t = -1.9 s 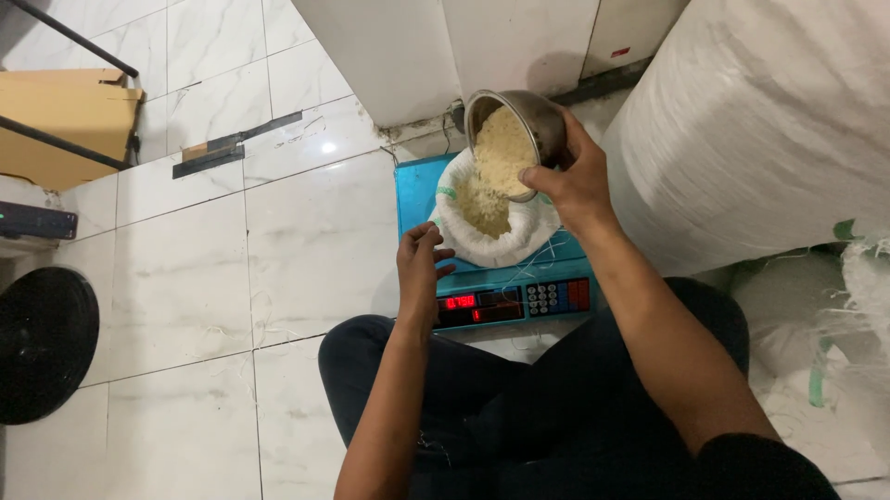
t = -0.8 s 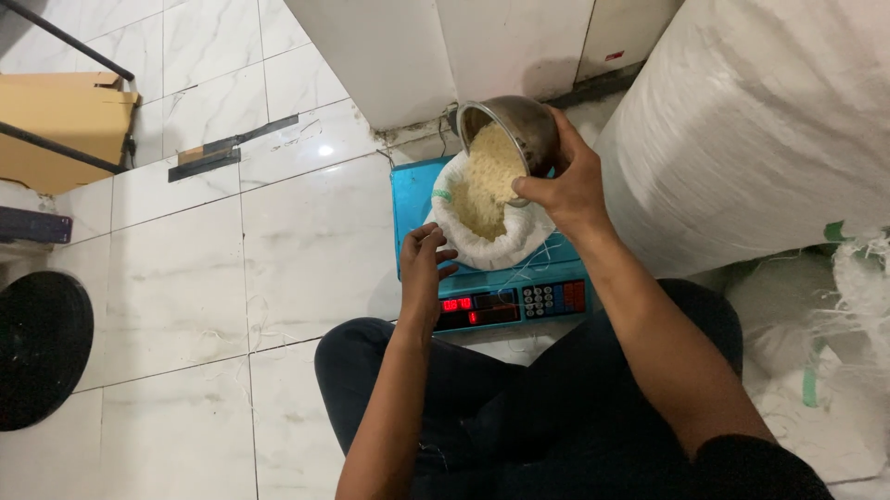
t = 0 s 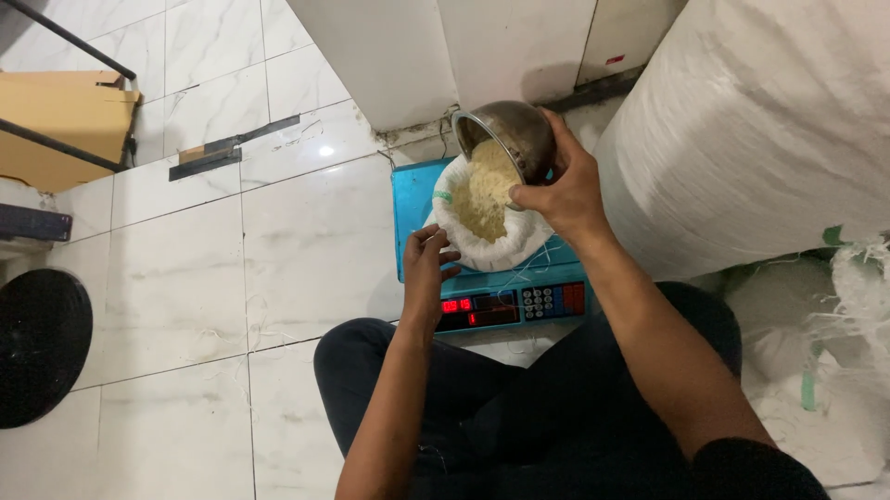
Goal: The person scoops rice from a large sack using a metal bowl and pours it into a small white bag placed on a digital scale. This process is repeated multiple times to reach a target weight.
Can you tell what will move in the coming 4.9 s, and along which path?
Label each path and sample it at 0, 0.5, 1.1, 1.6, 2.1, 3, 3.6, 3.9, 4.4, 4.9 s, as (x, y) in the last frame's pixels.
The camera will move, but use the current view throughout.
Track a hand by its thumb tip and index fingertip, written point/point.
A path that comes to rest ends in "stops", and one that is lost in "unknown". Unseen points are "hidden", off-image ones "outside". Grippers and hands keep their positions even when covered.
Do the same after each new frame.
metal bowl: (505, 147) (505, 145) (500, 148) (544, 116) (536, 115) outside outside outside outside (560, 94)
small white bag with green stripe: (487, 215) (487, 215) (487, 215) (494, 207) (482, 197) (487, 217) stops
left hand: (443, 229)/(438, 228) (442, 229)/(437, 228) (443, 230)/(438, 228) (439, 205)/(429, 200) (412, 172)/(425, 181) (786, 164)/outside (709, 271)/(788, 214) (536, 286)/(557, 248) (437, 256)/(420, 239) (430, 245)/(428, 234)
right hand: (509, 192)/(538, 108) (509, 194)/(536, 107) (507, 201)/(530, 108) (541, 176)/(593, 87) (572, 135)/(548, 130) outside outside outside outside (638, 100)/(576, 35)

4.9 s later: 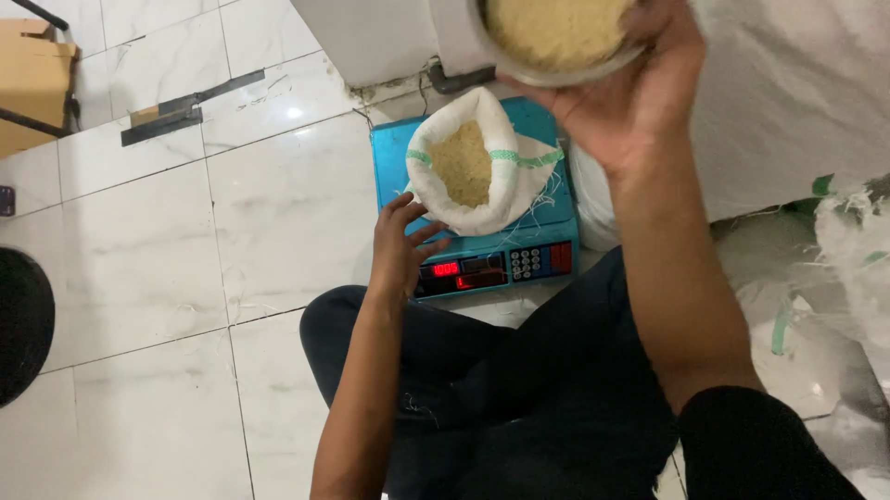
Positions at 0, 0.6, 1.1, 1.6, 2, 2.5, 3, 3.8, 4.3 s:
metal bowl: (559, 28) (514, 84) (508, 94) (506, 94) (505, 95) stops
left hand: (416, 205)/(412, 193) (436, 198)/(426, 187) (438, 198)/(431, 187) (418, 193)/(424, 191) (417, 195)/(423, 191) (416, 194)/(421, 190) (415, 195)/(422, 191) (435, 199)/(428, 190) (435, 199)/(429, 191)
right hand: (648, 31)/outside (542, 113)/(548, 42) (524, 128)/(548, 45) (518, 132)/(542, 47) (515, 135)/(539, 48) (506, 136)/(536, 50) (515, 134)/(536, 48) (510, 139)/(529, 51) (509, 142)/(527, 49)

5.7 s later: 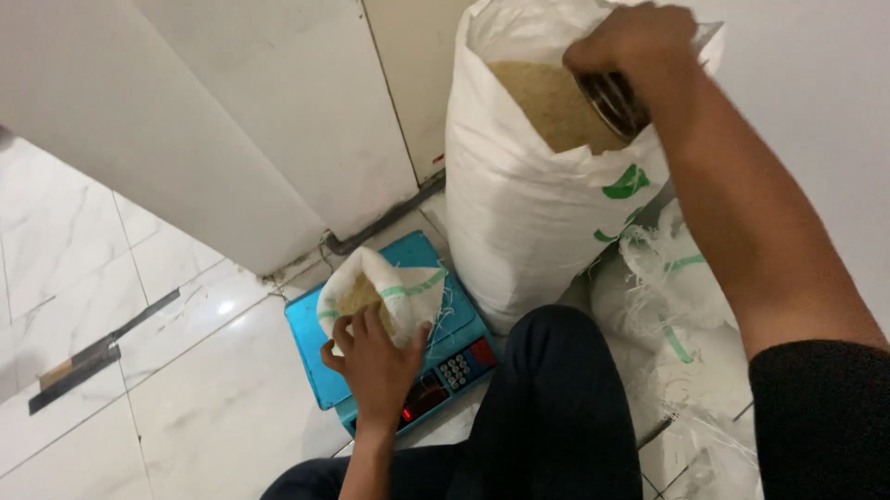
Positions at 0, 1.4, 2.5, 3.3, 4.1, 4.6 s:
metal bowl: (612, 97) (532, 24) (363, 244) (363, 254) stops
small white bag with green stripe: (377, 297) (377, 297) (368, 322) (350, 334) stops
left hand: (421, 327)/(379, 309) (338, 341)/(308, 344) (339, 341)/(329, 334) (332, 345)/(325, 339) (333, 344)/(328, 338) (341, 340)/(332, 337)
right hand: (572, 69)/(615, 56) outside (390, 272)/(376, 227) (386, 284)/(380, 224) stops

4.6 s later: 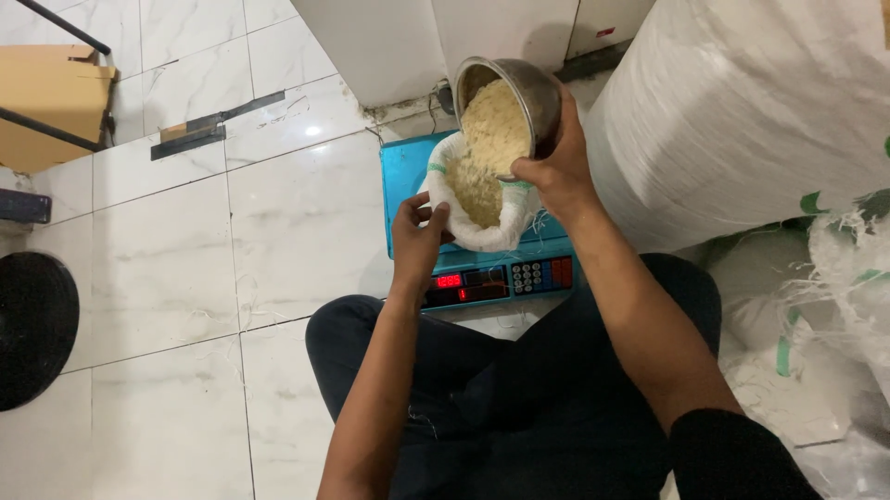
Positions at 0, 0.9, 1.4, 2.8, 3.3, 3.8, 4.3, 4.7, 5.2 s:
metal bowl: (508, 115) (503, 117) (502, 117) (492, 120) (468, 143) (535, 96) (577, 68) (573, 74) (586, 143)
small white bag with green stripe: (478, 197) (478, 197) (478, 197) (478, 197) (478, 197) (490, 192) (477, 169) (470, 175) (480, 179)
left hand: (442, 202)/(431, 195) (441, 203)/(430, 194) (439, 202)/(429, 194) (440, 201)/(430, 193) (440, 201)/(431, 194) (446, 178)/(433, 182) (405, 151)/(411, 145) (392, 171)/(399, 172) (473, 170)/(453, 138)
right hand: (515, 160)/(540, 79) (506, 164)/(535, 78) (505, 166)/(536, 77) (498, 172)/(527, 80) (464, 198)/(495, 91) (547, 122)/(559, 101) (594, 104)/(578, 70) (591, 118)/(582, 76) (649, 170)/(617, 132)

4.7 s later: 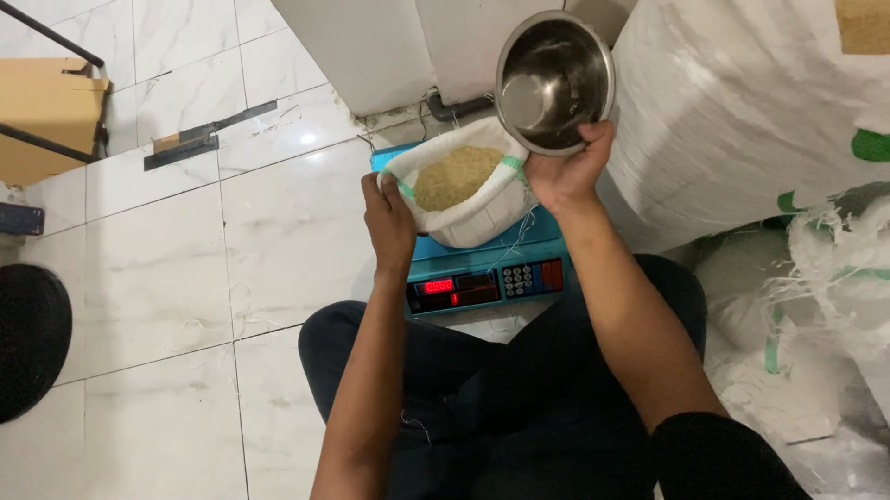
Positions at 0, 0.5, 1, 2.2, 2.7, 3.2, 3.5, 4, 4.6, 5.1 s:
metal bowl: (555, 83) (569, 150) outside outside outside (484, 92) (480, 107) (468, 115) (464, 115) (459, 114)
small white bag with green stripe: (458, 183) (467, 187) (467, 187) (467, 187) (467, 187) (467, 187) (460, 199) stops
left hand: (382, 181)/(389, 182) (459, 178)/(439, 148) (716, 118)/(842, 52) (423, 301)/(430, 282) (363, 280)/(414, 320) (389, 246)/(400, 235) (456, 228)/(447, 208) (470, 229)/(431, 191) (468, 228)/(427, 192) (451, 223)/(409, 185)
right hand: (574, 126)/(565, 85) (629, 175)/(598, 139) outside outside outside (518, 114)/(517, 61) (514, 131)/(507, 58) (512, 132)/(497, 61) (509, 136)/(491, 61) (505, 141)/(486, 66)

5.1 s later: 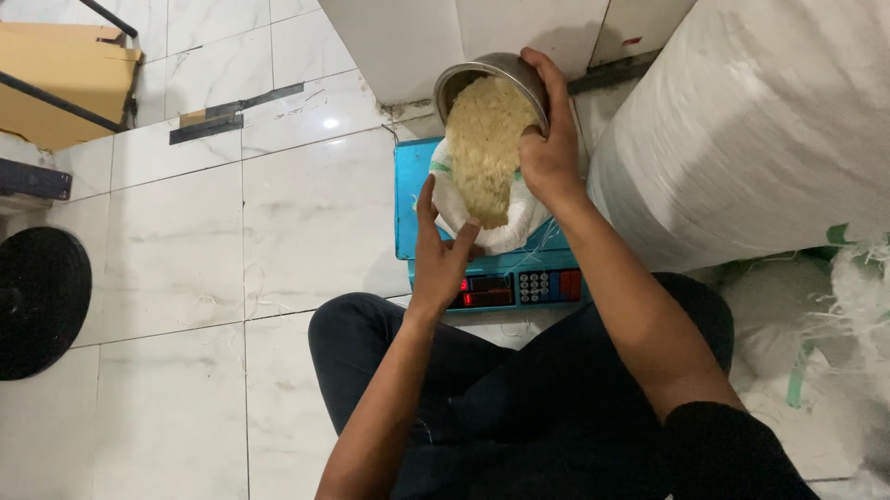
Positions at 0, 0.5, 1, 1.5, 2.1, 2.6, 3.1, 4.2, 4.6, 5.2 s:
metal bowl: (492, 107) (495, 103) (495, 96) (493, 93) (582, 59) (584, 74) outside outside outside (504, 103)
small white bag with green stripe: (487, 197) (487, 197) (487, 197) (487, 197) (487, 197) (500, 179) (493, 188) (493, 188) (493, 188) (486, 199)
left hand: (474, 220)/(434, 176) (435, 214)/(422, 194) (434, 212)/(420, 195) (432, 213)/(418, 194) (438, 202)/(423, 181) (436, 160)/(433, 188) (428, 189)/(432, 180) (384, 218)/(397, 216) (438, 233)/(427, 220) (446, 215)/(442, 202)
right hand: (537, 139)/(527, 58) (539, 140)/(532, 53) (540, 136)/(537, 50) (532, 133)/(529, 56) (577, 107)/(633, 53) (618, 111)/(660, 49) outside outside (624, 34)/outside (543, 139)/(539, 57)

